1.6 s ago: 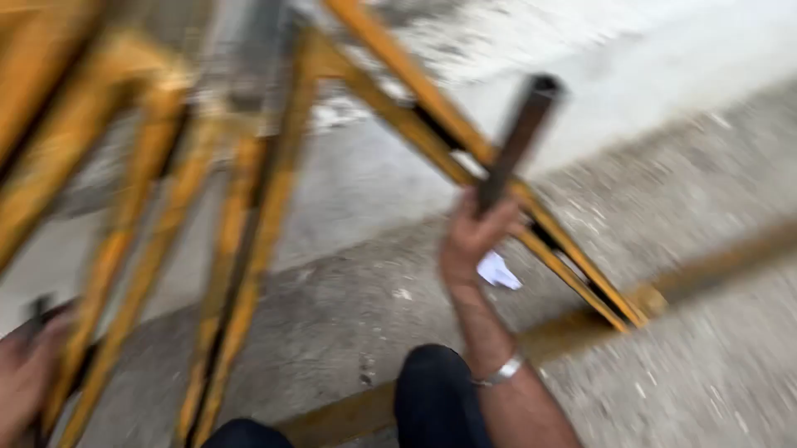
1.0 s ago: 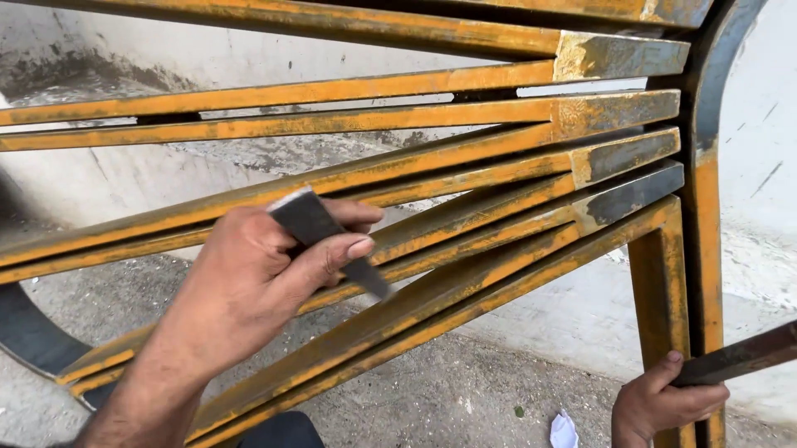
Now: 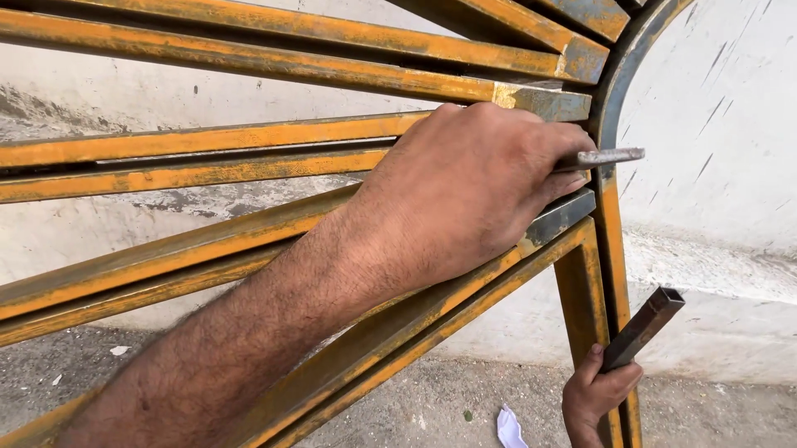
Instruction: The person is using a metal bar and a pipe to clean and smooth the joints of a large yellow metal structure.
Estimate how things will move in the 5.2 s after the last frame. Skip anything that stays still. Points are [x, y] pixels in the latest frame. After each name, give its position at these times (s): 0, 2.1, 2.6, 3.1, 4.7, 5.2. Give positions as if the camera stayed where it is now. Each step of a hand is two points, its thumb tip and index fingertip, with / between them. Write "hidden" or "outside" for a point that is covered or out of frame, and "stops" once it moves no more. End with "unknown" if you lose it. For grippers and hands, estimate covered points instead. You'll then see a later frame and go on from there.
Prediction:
flat metal bar: [595, 158] [450, 208] [435, 234] [478, 219] [255, 418] [272, 401]
rusty square metal pipe: [636, 333] hidden hidden [764, 288] [654, 316] [664, 287]
left hand: [578, 188]/[567, 167] [441, 252]/[428, 233] [423, 249]/[425, 233] [452, 238]/[446, 226] [285, 417]/[300, 410] unknown

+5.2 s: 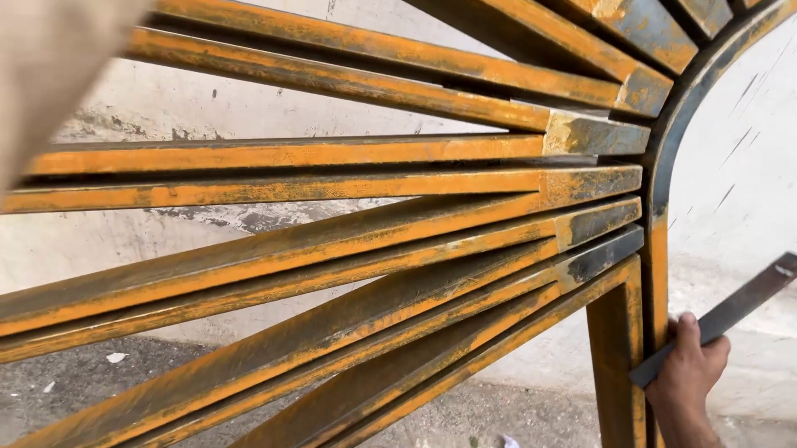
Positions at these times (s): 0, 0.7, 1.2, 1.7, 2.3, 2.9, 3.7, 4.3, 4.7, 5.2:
flat metal bar: [338, 436] [375, 411] [517, 382] [558, 375] [598, 327] [636, 295] [641, 260] [667, 282] [639, 252] [637, 251]
rusty square metal pipe: [715, 321] [656, 324] [649, 321] [665, 311] [666, 306] [706, 436] [721, 378] outside outside [677, 439]
right hand: [687, 318]/[688, 328] [647, 311]/[654, 310] [642, 308]/[638, 312] [638, 313]/[648, 324] [633, 315]/[644, 325] [709, 410]/[713, 402] [713, 439]/[710, 422] outside outside [702, 414]/[683, 421]

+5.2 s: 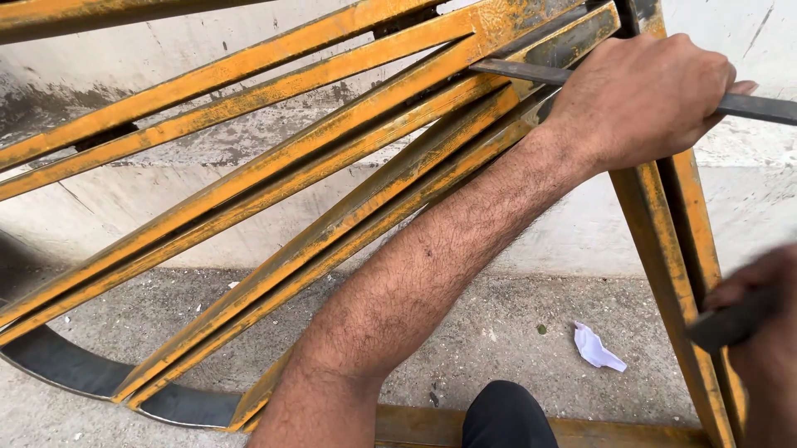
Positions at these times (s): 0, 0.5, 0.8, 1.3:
flat metal bar: [641, 90] [639, 66] [617, 65] [604, 175]
rusty square metal pipe: [745, 316] [768, 273] [764, 189] [653, 339]
left hand: [749, 87]/[694, 97] [713, 65]/[675, 76] [667, 66]/[638, 64] [688, 199]/[634, 190]
right hand: [783, 284]/[756, 296] [781, 239]/[763, 241] [725, 220]/[717, 222] [643, 346]/[632, 340]

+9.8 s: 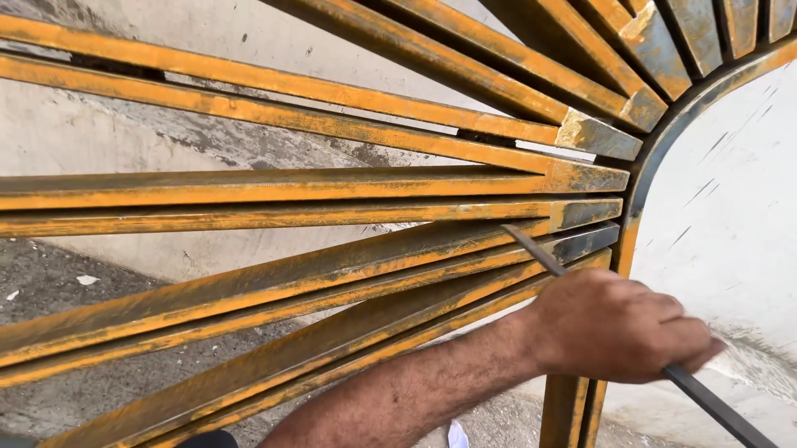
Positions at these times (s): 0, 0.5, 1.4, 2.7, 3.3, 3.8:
flat metal bar: [635, 341] [494, 308] [602, 314] [601, 249] [609, 260] [619, 270]
rusty square metal pipe: hidden [720, 414] hidden [680, 405] [681, 409] outside
left hand: [707, 359]/[667, 341] [559, 322]/[507, 312] [649, 374]/[611, 327] [661, 275]/[619, 264] [685, 278]/[634, 266] [678, 263]/[633, 265]

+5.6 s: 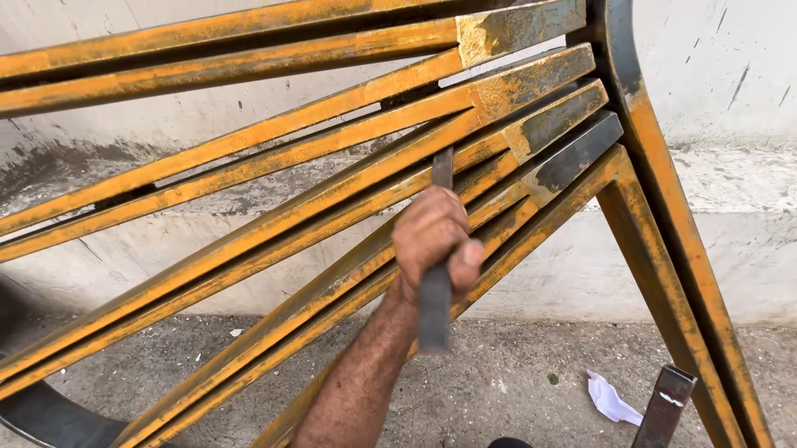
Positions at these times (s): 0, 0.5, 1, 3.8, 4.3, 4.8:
flat metal bar: [437, 249] [435, 251] [443, 247] [347, 227] [346, 251] [409, 300]
left hand: [470, 234]/[455, 247] [473, 234]/[454, 249] [479, 235]/[458, 250] [421, 193]/[410, 209] [394, 236]/[359, 237] [439, 351]/[421, 310]

